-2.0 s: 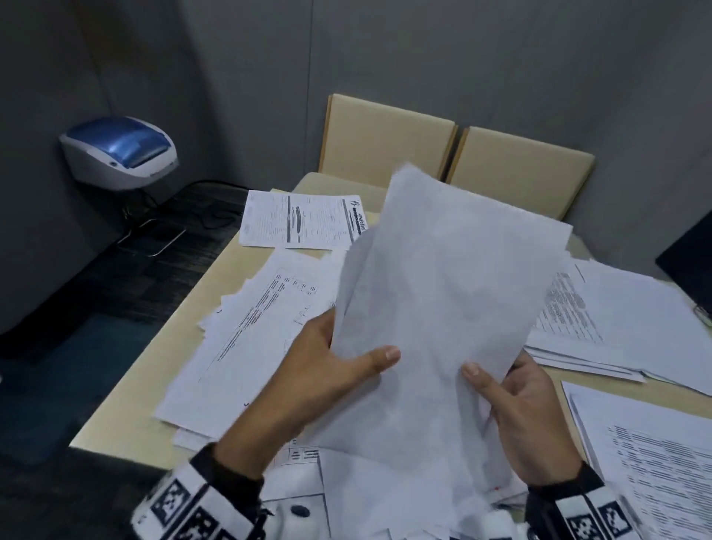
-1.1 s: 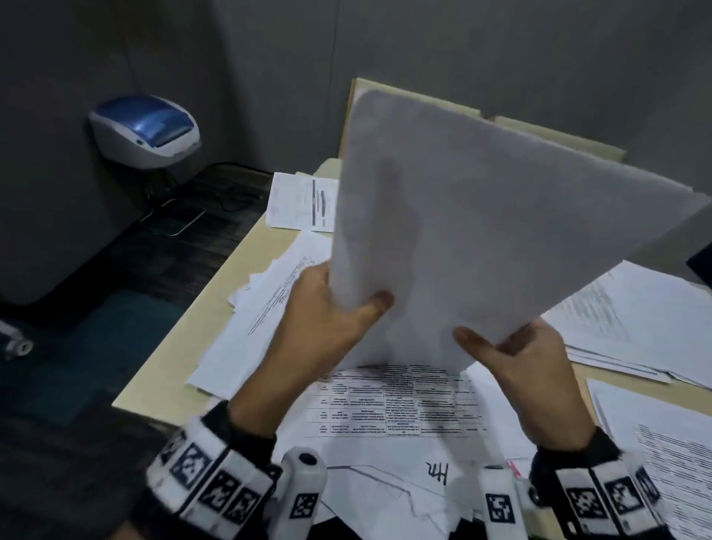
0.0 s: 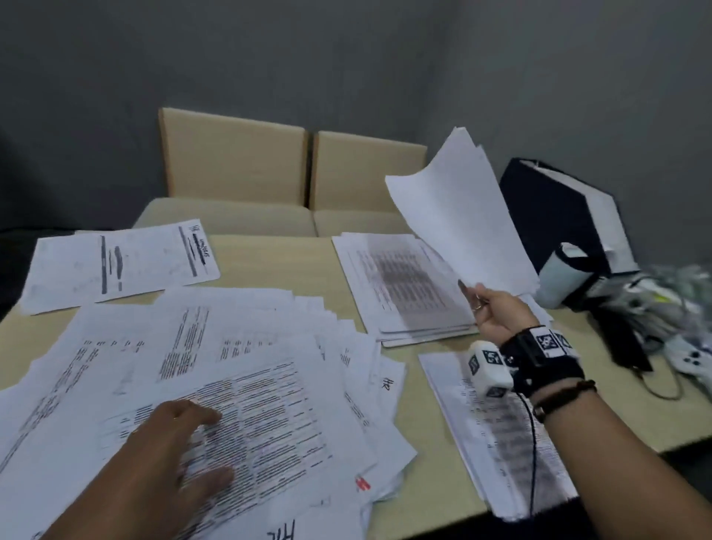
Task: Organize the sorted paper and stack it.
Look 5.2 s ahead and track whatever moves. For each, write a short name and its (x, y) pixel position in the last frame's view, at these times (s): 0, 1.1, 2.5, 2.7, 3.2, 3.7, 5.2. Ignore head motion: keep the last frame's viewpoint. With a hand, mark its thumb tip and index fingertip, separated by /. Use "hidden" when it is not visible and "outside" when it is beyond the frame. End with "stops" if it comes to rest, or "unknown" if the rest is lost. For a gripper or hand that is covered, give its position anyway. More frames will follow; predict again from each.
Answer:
bunch of blank white sheets: (465, 217) (402, 297) stops
printed sheets marked IT Logs: (239, 429) (239, 429) (215, 442) (265, 404) (345, 334) (325, 376) (408, 354)
left hand: (251, 478)/(233, 423) (213, 497)/(226, 433) (153, 498)/(108, 365) (157, 450)/(146, 438) (211, 415)/(203, 400) (196, 382)/(173, 382) (184, 476)/(120, 423)
right hand: (472, 290)/(471, 288) (388, 338)/(391, 311) (310, 441)/(305, 335) (349, 349)/(362, 300) (376, 393)/(365, 390) (364, 399)/(365, 397) (388, 343)/(349, 347)

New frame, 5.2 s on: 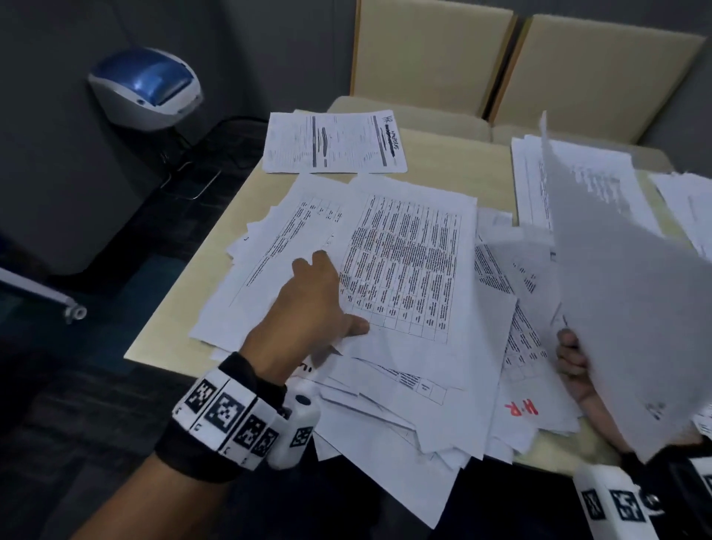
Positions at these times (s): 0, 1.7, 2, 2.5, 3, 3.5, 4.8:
printed sheets marked IT Logs: (629, 301) hidden (557, 295) (575, 293) (585, 304) (575, 308) outside
left hand: (370, 328)/(327, 270) (280, 282)/(277, 259) (351, 235)/(349, 230) (394, 261)/(359, 219) (424, 222)/(401, 229) (481, 283)/(470, 257) (342, 374)/(328, 321)

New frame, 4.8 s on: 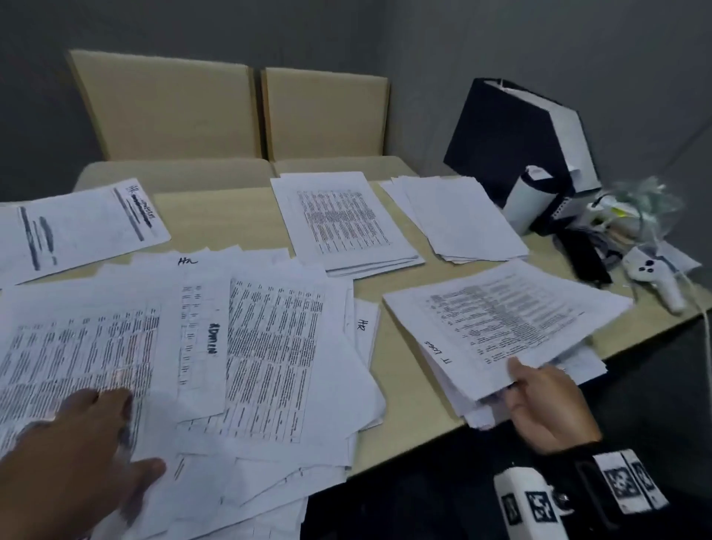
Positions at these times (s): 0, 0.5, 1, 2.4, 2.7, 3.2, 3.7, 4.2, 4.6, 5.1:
printed sheets marked IT Logs: (506, 317) (420, 326) stops
printed sheet marked Admin: (202, 345) (202, 345) (211, 346) (282, 277) (337, 209) (334, 220) hidden hidden hidden hidden
printed sheet marked HR: (78, 373) (78, 373) (27, 450) outside outside outside hidden hidden hidden hidden
left hand: (152, 507)/(122, 448) (108, 474)/(71, 415) (72, 496)/outside outside outside outside unknown
right hand: (506, 357)/(494, 354) (334, 369)/(339, 338) (196, 342)/(225, 317) (337, 328)/(335, 324) (370, 268)/(360, 261) (370, 261)/(363, 258) unknown

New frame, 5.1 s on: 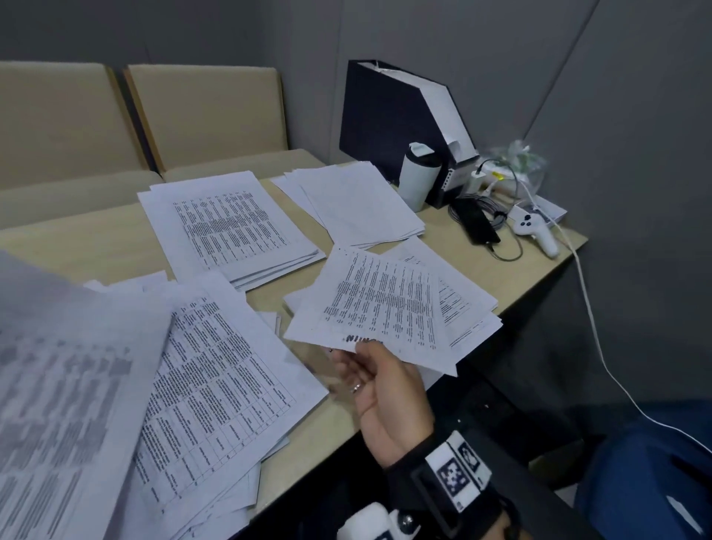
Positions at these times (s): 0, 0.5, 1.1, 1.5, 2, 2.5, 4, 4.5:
printed sheets marked IT Logs: (462, 295) (462, 295) (403, 302) (376, 251) (249, 135) (282, 204) (205, 237) (205, 237)
printed sheet marked Admin: hidden hidden (541, 289) (546, 283) (431, 309) (408, 300) stops
printed sheet marked HR: hidden (48, 516) (48, 516) (48, 516) (48, 516) hidden outside outside

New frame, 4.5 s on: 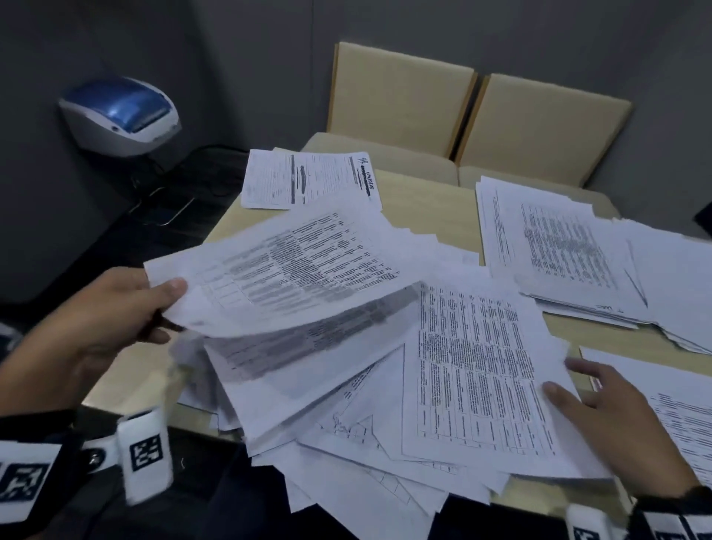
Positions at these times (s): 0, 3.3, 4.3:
printed sheet marked HR: (300, 265) hidden (585, 268)

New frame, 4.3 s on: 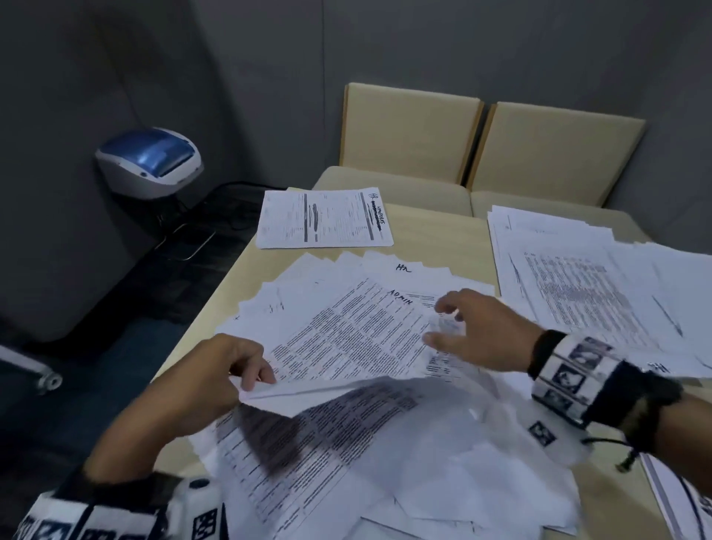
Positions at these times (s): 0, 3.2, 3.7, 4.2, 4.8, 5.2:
bundle of sheets with printed tables: (350, 345) hidden (503, 384) (501, 390) (479, 335) (556, 358)
left hand: (215, 397)/(237, 394) (361, 364)/(355, 303) (392, 317)/(377, 305) (431, 394)/(424, 352) (430, 367)/(411, 306) (462, 394)/(416, 299)

